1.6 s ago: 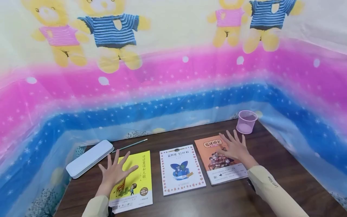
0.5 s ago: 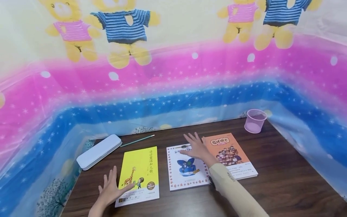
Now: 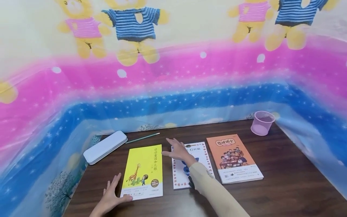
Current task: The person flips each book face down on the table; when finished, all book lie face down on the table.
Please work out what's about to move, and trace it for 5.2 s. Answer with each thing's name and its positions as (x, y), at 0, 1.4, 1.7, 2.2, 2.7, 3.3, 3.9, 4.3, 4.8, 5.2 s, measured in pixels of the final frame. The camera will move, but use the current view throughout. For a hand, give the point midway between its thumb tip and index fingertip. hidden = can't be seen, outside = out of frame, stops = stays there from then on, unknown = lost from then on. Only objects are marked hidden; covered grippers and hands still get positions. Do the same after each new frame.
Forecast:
yellow book: (143, 171) (140, 169) (139, 170) (137, 168) (130, 162) (125, 155) (130, 163) (134, 166) (136, 168) (137, 168)
left hand: (126, 180) (115, 182) (113, 180) (106, 176) (101, 170) (92, 167) (96, 179) (102, 186) (108, 188) (110, 189)
right hand: (162, 143) (159, 144) (159, 144) (160, 144) (156, 142) (152, 136) (152, 140) (151, 142) stops

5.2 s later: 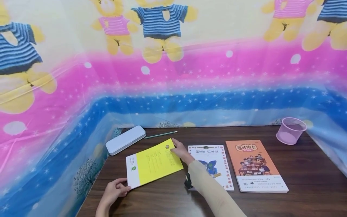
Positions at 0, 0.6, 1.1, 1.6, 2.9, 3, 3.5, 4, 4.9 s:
left hand: (128, 180) (126, 170) (125, 158) (126, 159) (132, 177) (132, 177) (135, 169) (165, 159) (190, 166)
right hand: (169, 142) (173, 144) (176, 156) (176, 155) (172, 145) (172, 145) (180, 141) (204, 140) (213, 143)

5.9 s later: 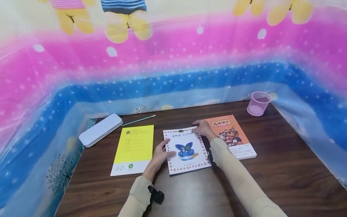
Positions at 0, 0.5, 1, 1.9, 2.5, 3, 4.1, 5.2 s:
white book with red patterned border: (186, 150) (183, 145) (181, 145) (180, 133) (176, 120) (175, 121) (177, 131) (179, 137)
left hand: (169, 143) (166, 135) (161, 139) (160, 140) (154, 130) (153, 131) (156, 135) (158, 142)
right hand: (189, 126) (189, 124) (187, 120) (192, 112) (192, 103) (192, 103) (190, 112) (188, 111)

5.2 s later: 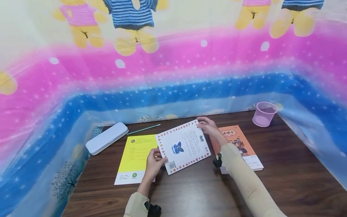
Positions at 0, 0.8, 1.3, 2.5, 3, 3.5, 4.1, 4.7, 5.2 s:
white book with red patterned border: (183, 146) (185, 152) (186, 154) (185, 153) (185, 154) (185, 154) (188, 154) stops
left hand: (162, 151) (165, 159) (161, 156) (157, 148) (157, 149) (159, 163) (169, 173) (168, 170) (181, 158)
right hand: (193, 121) (190, 127) (191, 129) (207, 149) (206, 149) (203, 139) (198, 132) (203, 129) (225, 123)

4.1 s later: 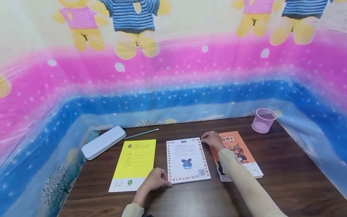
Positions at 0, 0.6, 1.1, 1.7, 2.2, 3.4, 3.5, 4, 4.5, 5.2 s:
orange book: (234, 156) (234, 156) (234, 156) (234, 156) (234, 158) (228, 155) (228, 154) (228, 154) (227, 148) (226, 131)
left hand: (167, 180) (166, 176) (180, 164) (214, 168) (216, 173) (203, 160) (203, 160) (199, 155) (198, 153) (194, 143)
right hand: (197, 138) (202, 135) (225, 128) (229, 130) (230, 134) (237, 139) (237, 138) (238, 137) (237, 129) (241, 117)

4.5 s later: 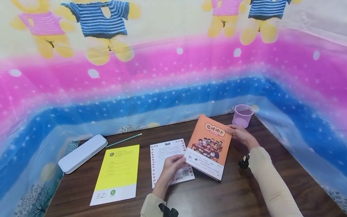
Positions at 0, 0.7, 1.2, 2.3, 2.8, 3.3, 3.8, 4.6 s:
orange book: (208, 147) (205, 130) (204, 128) (208, 138) (218, 146) (218, 150) (218, 153) (219, 154)
left hand: (182, 154) (177, 145) (177, 142) (178, 148) (193, 163) (201, 170) (196, 161) (188, 151)
right hand: (219, 127) (220, 115) (220, 112) (222, 122) (226, 125) (220, 128) (224, 131) (240, 146)

